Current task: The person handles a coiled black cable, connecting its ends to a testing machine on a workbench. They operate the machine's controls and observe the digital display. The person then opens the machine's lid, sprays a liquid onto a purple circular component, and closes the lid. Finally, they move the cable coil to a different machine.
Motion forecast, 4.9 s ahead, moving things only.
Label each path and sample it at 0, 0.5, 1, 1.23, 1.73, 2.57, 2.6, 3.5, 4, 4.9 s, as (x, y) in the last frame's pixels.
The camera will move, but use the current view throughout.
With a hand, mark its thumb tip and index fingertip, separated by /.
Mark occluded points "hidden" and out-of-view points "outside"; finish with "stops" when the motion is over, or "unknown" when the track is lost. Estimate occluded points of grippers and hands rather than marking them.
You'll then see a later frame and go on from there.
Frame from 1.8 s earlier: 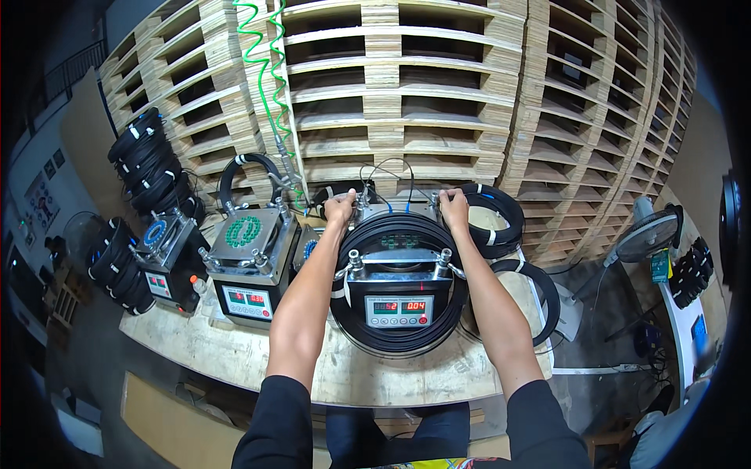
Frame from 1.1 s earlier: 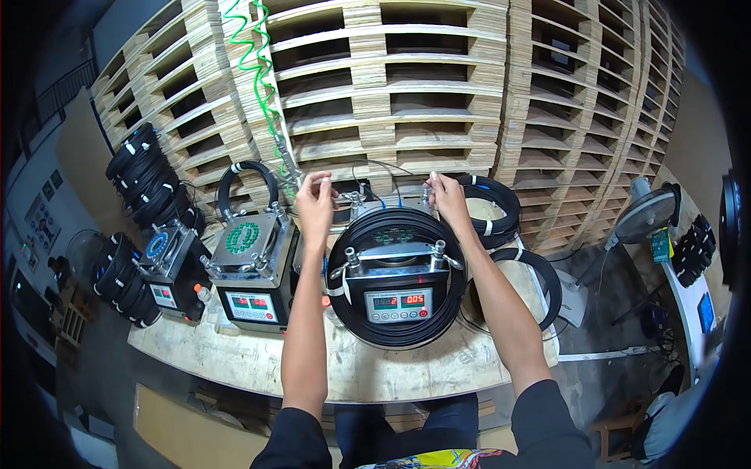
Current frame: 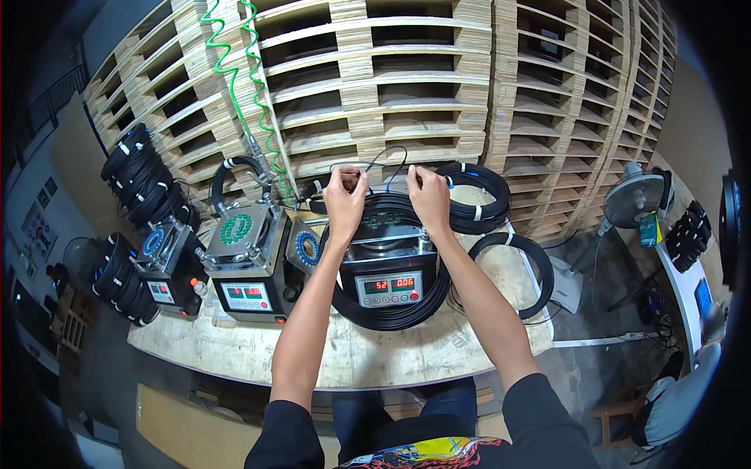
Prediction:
left hand: (362, 174)/(355, 172) (369, 174)/(367, 172) (368, 176)/(365, 172) (317, 172)/(324, 178) (334, 183)/(336, 190) (328, 191)/(328, 195) (327, 189)/(329, 195) (340, 191)/(335, 179) (339, 190)/(335, 177) (338, 190)/(332, 174)
right hand: (411, 169)/(413, 181) (404, 173)/(404, 187) (419, 164)/(417, 172) (434, 159)/(432, 162) (420, 166)/(420, 171) (426, 172)/(423, 180) (430, 169)/(425, 176) (418, 183)/(416, 177) (419, 183)/(421, 181) (424, 183)/(422, 170)

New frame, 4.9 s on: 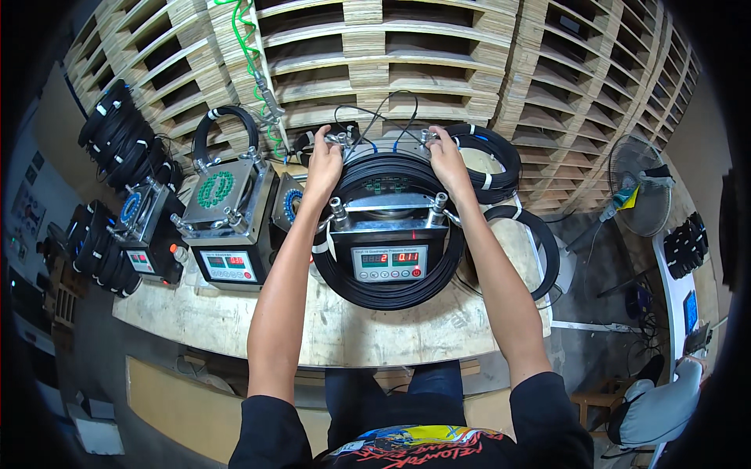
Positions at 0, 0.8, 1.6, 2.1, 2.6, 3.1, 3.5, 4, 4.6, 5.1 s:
left hand: (333, 145)/(327, 126) (335, 141)/(338, 132) (335, 144)/(339, 134) (338, 151)/(341, 130) (332, 137)/(335, 128) (348, 142)/(343, 134) (353, 147)/(350, 135) (353, 146)/(346, 130) stops
right hand: (433, 143)/(431, 128) (433, 143)/(426, 129) (429, 143)/(421, 131) (427, 138)/(422, 131) (429, 133)/(422, 124) (428, 134)/(421, 129) (428, 131)/(421, 130) (426, 137)/(419, 133) (429, 127)/(421, 132) (431, 126)/(429, 126)

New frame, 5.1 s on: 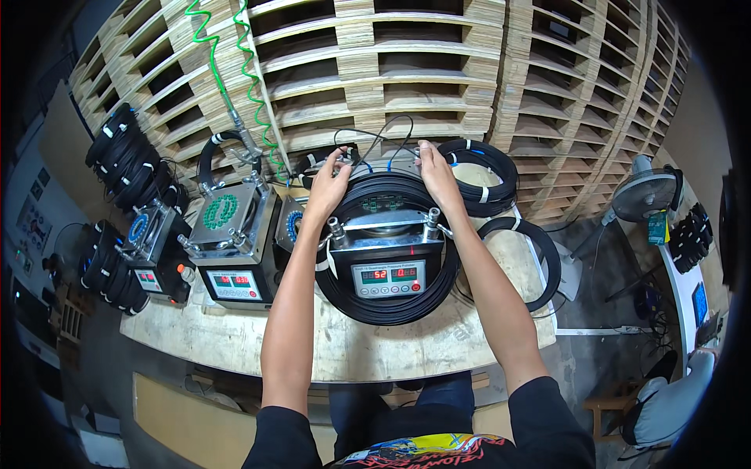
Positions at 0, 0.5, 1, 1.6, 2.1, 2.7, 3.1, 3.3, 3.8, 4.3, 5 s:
right hand: (424, 144)/(423, 144) (423, 146)/(421, 138) (415, 148)/(415, 154) (420, 156)/(417, 146) (419, 159)/(419, 143) (418, 158)/(415, 148) (409, 163)/(412, 150) (408, 164)/(413, 149) (413, 159)/(416, 145) (422, 160)/(417, 145) (423, 158)/(419, 143)

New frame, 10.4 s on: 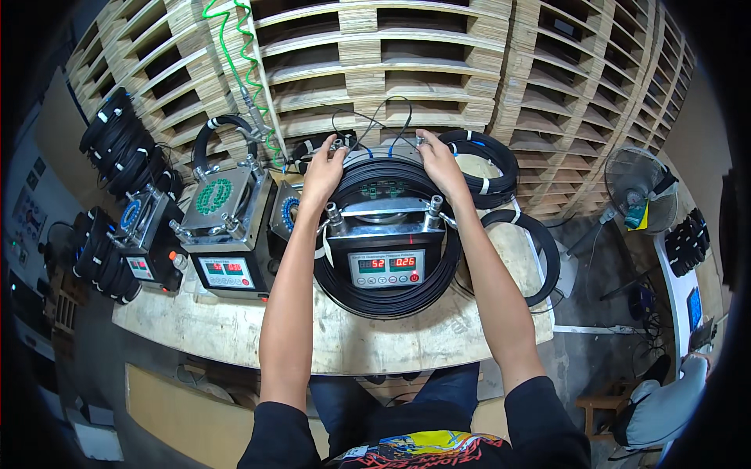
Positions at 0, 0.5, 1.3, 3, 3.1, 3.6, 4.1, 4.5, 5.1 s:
right hand: (422, 145)/(419, 135) (422, 144)/(419, 133) (422, 144)/(417, 132) (419, 146)/(424, 123) (419, 146)/(424, 123) (421, 146)/(424, 124) (423, 142)/(426, 122) (423, 143)/(426, 121) (418, 148)/(421, 130)

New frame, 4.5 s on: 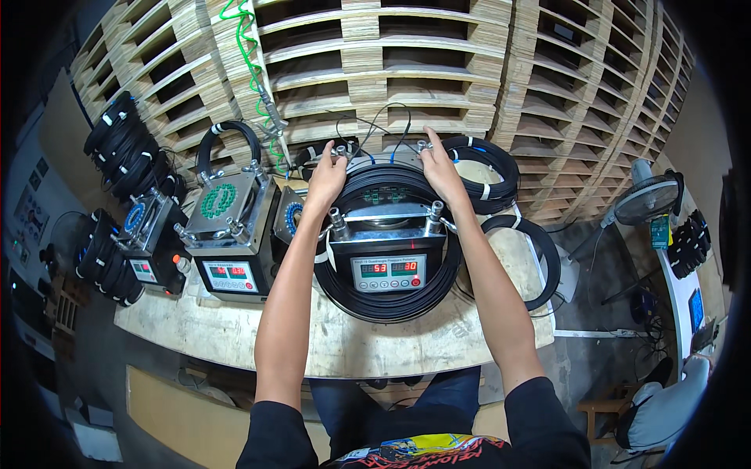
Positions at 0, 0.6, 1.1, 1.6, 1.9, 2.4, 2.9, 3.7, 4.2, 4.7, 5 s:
left hand: (342, 157)/(330, 141) (345, 159)/(332, 140) (347, 156)/(342, 142) (331, 158)/(332, 148) (329, 160)/(331, 150) (326, 162)/(331, 157) (332, 159)/(330, 151) (333, 150)/(341, 155) (344, 138)/(363, 152) (307, 192)/(307, 194) (319, 221)/(316, 219)
right hand: (422, 150)/(425, 128) (417, 155)/(420, 137) (423, 151)/(423, 139) (424, 136)/(435, 149) (429, 141)/(430, 141) (416, 143)/(422, 138) (406, 140)/(399, 131) (440, 188)/(432, 171) (438, 189)/(430, 171) (438, 185)/(430, 166) (433, 185)/(428, 167)

